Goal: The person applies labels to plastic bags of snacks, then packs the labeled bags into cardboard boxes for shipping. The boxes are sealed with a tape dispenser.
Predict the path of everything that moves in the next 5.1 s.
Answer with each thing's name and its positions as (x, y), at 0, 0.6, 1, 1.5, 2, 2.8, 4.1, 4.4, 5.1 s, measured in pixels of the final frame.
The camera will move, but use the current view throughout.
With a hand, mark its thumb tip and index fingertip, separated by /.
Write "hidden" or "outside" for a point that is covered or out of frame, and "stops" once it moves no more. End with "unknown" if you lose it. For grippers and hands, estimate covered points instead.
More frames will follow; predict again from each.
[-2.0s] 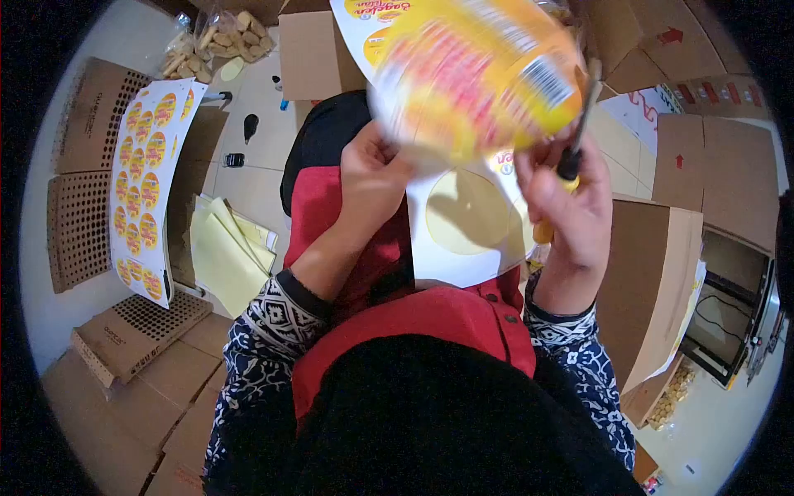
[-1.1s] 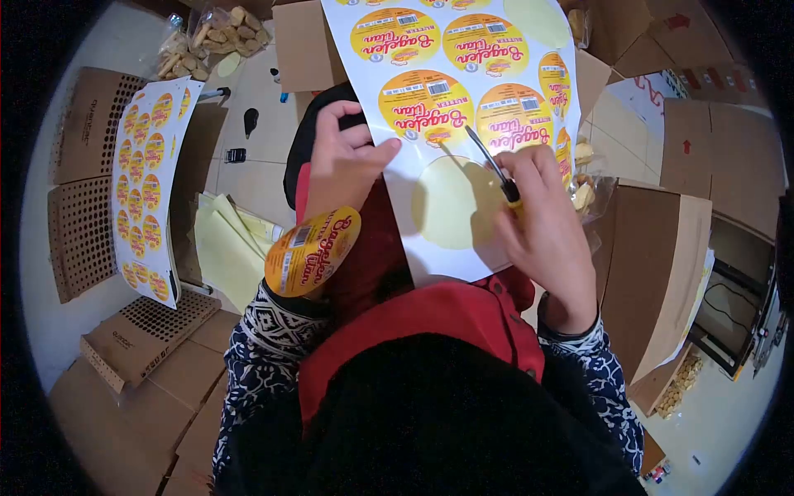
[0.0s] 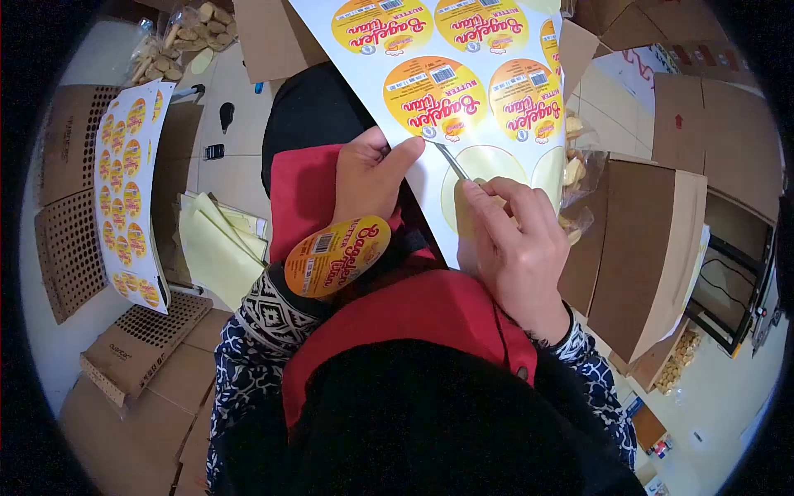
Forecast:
white sheet of round yellow labels: (465, 99) (470, 101) (474, 98) (482, 95) (504, 88) (501, 80) (487, 68) (497, 78) (439, 94)
yellow-handled screwdriver: (464, 177) (483, 211) (476, 195) (506, 197) (515, 197) (537, 201) (548, 164) (539, 165) (525, 148)
round yellow label: (337, 255) (356, 261) (375, 260) (398, 270) (404, 268) (401, 219) (424, 242) (406, 246) (314, 319)
round yellow label: (433, 97) (433, 97) (433, 97) (433, 97) (433, 97) (433, 97) (433, 97) (491, 121) (425, 166)
left hand: (419, 141)/(424, 129) (439, 154)/(424, 122) (437, 156)/(446, 144) (473, 183)/(476, 174) (479, 188)/(487, 180) (503, 155)/(514, 96) (499, 173)/(498, 125) (481, 145)/(482, 137) (411, 212)/(403, 210)
right hand: (484, 214)/(478, 188) (477, 225)/(484, 199) (493, 233)/(487, 196) (509, 244)/(512, 202) (515, 219)/(527, 187) (535, 216)/(544, 196) (551, 181)/(552, 160) (525, 180)/(532, 161) (513, 160)/(507, 158)

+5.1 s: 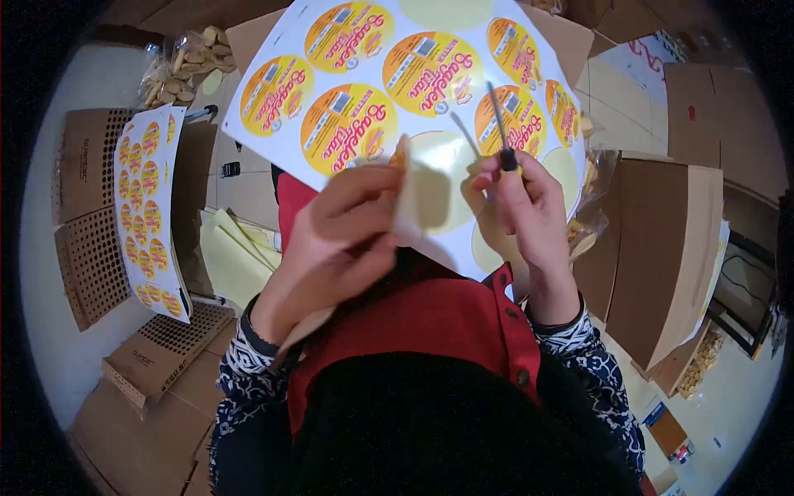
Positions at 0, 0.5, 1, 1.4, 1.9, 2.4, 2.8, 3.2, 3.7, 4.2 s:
white sheet of round yellow labels: (416, 112) (393, 130) (401, 130) (361, 142) (361, 142) (369, 116) (370, 117) (366, 116) (365, 118) (360, 120)
yellow-handled screwdriver: (507, 159) (469, 167) (659, 200) (556, 181) (599, 130) (420, 157) (412, 180) (409, 158) (532, 84) (438, 186)
round yellow label: (301, 332) (309, 288) (303, 290) (254, 352) (249, 337) (300, 311) (311, 319) (300, 316) (293, 317) (258, 335)
round yellow label: (403, 186) (446, 219) (552, 178) (367, 198) (487, 68) (365, 20) (349, 25) (351, 19) (521, 2) outside
round yellow label: (350, 129) (350, 129) (350, 129) (350, 129) (350, 129) (350, 129) (350, 129) (350, 140) (424, 117) (353, 159)
left hand: (391, 232)/(382, 231) (362, 196)/(370, 160) (375, 204)/(381, 159) (320, 213)/(319, 190) (317, 243)/(335, 244) (351, 187)/(358, 178) (368, 198)/(369, 180) (343, 194)/(342, 176) (337, 207)/(339, 191) (338, 214)/(371, 174)
right hand: (494, 173)/(492, 169) (465, 193)/(475, 187) (605, 183)/(607, 176) (487, 198)/(507, 140) (533, 122)/(537, 106) (377, 189)/(391, 87) (386, 193)/(375, 90) (375, 183)/(376, 87) (471, 102)/(520, 48) (384, 203)/(442, 78)

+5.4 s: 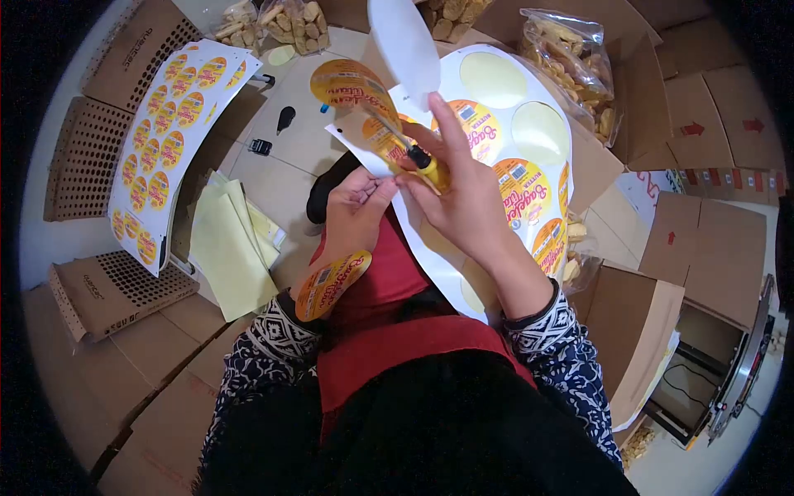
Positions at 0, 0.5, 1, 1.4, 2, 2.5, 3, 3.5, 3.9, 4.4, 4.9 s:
white sheet of round yellow labels: (484, 174) (450, 179) (454, 199) (454, 199) (478, 190) (450, 189) (182, 154) (132, 151) (161, 184) (197, 131) (197, 131)
yellow-handled screwdriver: (419, 156) (507, 119) (591, 172) (618, 192) (646, 228) (648, 243) (655, 241) (662, 241) (654, 231) (641, 230) (622, 248)
round yellow label: (333, 285) (307, 313) (262, 311) (377, 237) (487, 128) (323, 100) (130, 251) (81, 268) (161, 272) (243, 125) outside
round yellow label: (404, 47) (553, 43) (694, 131) (680, 167) (686, 208) (687, 219) (704, 209) (715, 207) (701, 196) (684, 200) (659, 230)
round yellow label: (354, 89) (482, 45) (643, 80) (646, 130) (659, 174) (660, 189) (666, 176) (676, 168) (661, 163) (654, 171) (641, 200)
round yellow label: (391, 139) (417, 137) (484, 112) (474, 137) (574, 212) (589, 227) (594, 216) (600, 213) (594, 215) (574, 220) (549, 243)
left hand: (392, 181)/(394, 163) (366, 220)/(367, 209) (372, 194)/(407, 200) (477, 122)/(498, 124) (560, 93)/(564, 66) (491, 74)/(469, 60) (123, 208)/(121, 209) (54, 207)/(55, 203) (137, 264)/(141, 255) (366, 13)/outside outside
right hand: (406, 180)/(436, 96) (464, 130)/(539, 89) (533, 164)/(642, 158) (561, 185)/(644, 179) (614, 219)/(658, 224) (622, 234)/(662, 236) (627, 231)/(672, 226) (629, 228)/(683, 222) (622, 223)/(675, 218) (611, 224)/(659, 220) (596, 240)/(638, 244)

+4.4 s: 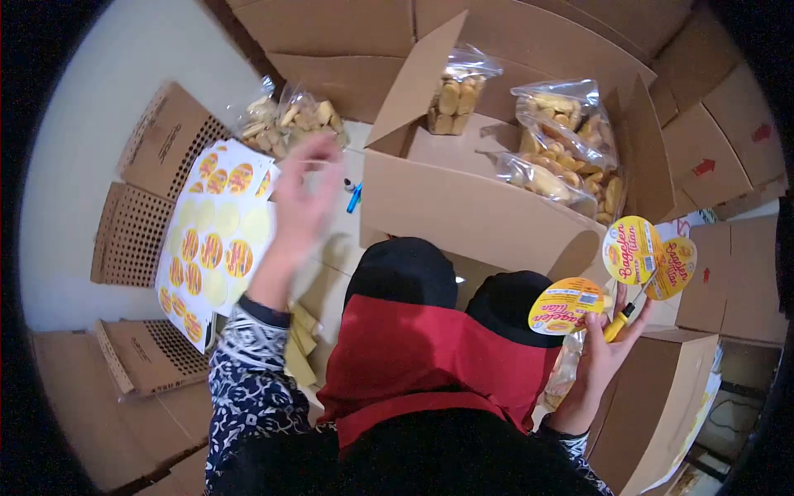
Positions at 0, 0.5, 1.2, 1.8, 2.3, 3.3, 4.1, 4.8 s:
yellow-handled screwdriver: (627, 311) (602, 346) (609, 331) (600, 308) (544, 298) (528, 287) (537, 303) (537, 280)
round yellow label: (272, 234) (403, 96) (438, 171) (353, 269) (372, 354) (398, 366) (378, 340) (364, 349)
round yellow label: (672, 268) (660, 295) (666, 294) (636, 269) (571, 256) (553, 249) (590, 260) (569, 241)
round yellow label: (633, 250) (634, 275) (640, 272) (600, 247) (532, 245) (517, 240) (543, 236) (538, 232)
round yellow label: (568, 306) (569, 313) (576, 305) (537, 278) (466, 284) (504, 288) (483, 282) (458, 295)
clear bag of biscuits: (457, 94) (448, 95) (542, 110) (442, 300) (451, 300) stops
left hand: (337, 168)/(329, 139) (430, 67)/(433, 77) (464, 28)/(472, 48) (394, 213)/(400, 220) (437, 284)/(432, 286) (467, 343)/(481, 313) (460, 280)/(468, 276) (430, 289)/(430, 304)
right hand: (591, 314)/(648, 294) (591, 323)/(638, 315) (598, 320)/(643, 311) (563, 306)/(615, 288) (504, 310)/(557, 275) (517, 297)/(547, 271) (490, 313)/(567, 288) (491, 293)/(553, 266)

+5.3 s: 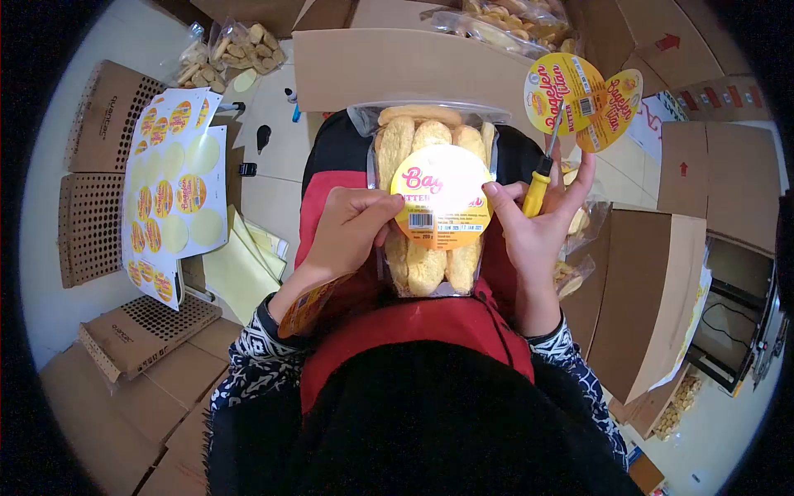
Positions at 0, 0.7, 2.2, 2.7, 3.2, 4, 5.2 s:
yellow-handled screwdriver: (543, 167) (526, 170) (499, 166) (369, 257) stops
round yellow label: (310, 305) hidden (286, 355) (160, 462) (300, 29) hidden (300, 74)
round yellow label: (612, 110) (590, 112) (603, 131) hidden outside outside hidden
round yellow label: (564, 94) (551, 101) (538, 91) hidden hidden hidden hidden
round yellow label: (442, 196) (438, 192) (409, 281) (435, 89) outside hidden hidden
clear bag of biscuits: (431, 202) (432, 200) (369, 246) (225, 253) hidden outside outside
clear bag of biscuits: hidden hidden (527, 232) (527, 232) (527, 232) hidden (600, 218)
left hand: (396, 197)/(393, 230) (385, 196)/(380, 206) (221, 216)/(198, 191) unknown
right hand: (493, 187)/(585, 146) (496, 181)/(569, 150) (475, 206)/(568, 165) unknown

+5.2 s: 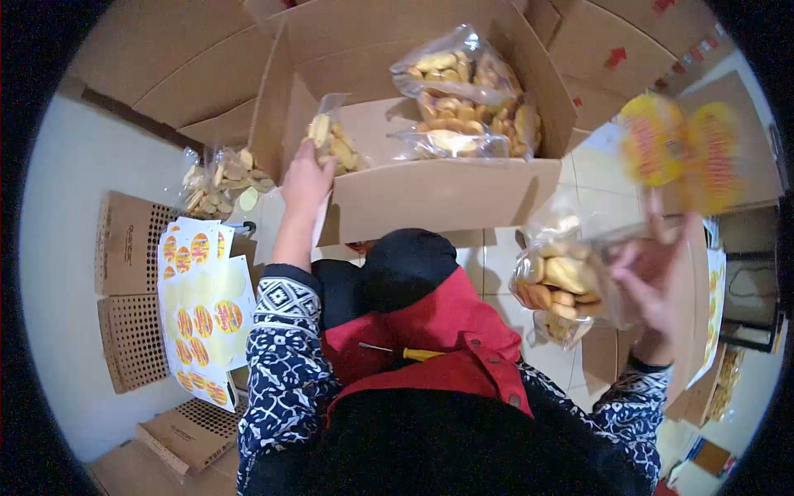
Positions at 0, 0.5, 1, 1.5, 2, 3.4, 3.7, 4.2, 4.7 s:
round yellow label: (321, 219) (322, 214) (320, 223) (325, 218) hidden (338, 96) (330, 182) (290, 176) (302, 151)
round yellow label: (712, 157) (495, 1) outside (525, 44) (518, 200) (463, 211) (457, 204) (455, 201) (450, 204)
round yellow label: (654, 139) outside outside (481, 34) (486, 181) (431, 184) (430, 180) (429, 173) (424, 178)
clear bag of biscuits: (333, 139) (331, 142) (320, 142) (326, 146) (397, 123) (383, 131) (392, 126) (376, 130) (395, 121)
clear bag of biscuits: (564, 275) (347, 44) (332, 92) (342, 101) (342, 101) (379, 79) (389, 73) stops
left hand: (328, 158)/(310, 142) (299, 147)/(297, 148) (287, 151)/(280, 140) (304, 149)/(299, 149) (387, 120)/(385, 127) (364, 57)/(345, 52) (401, 129)/(373, 114) (350, 112)/(360, 116) (347, 74)/(338, 91)
right hand: (618, 273)/(684, 198) outside (317, 54)/(344, 10) (468, 135)/(512, 83) (457, 269)/(491, 224) (440, 261)/(462, 217) (435, 259)/(458, 228) (437, 261)/(464, 222) (431, 264)/(456, 229)

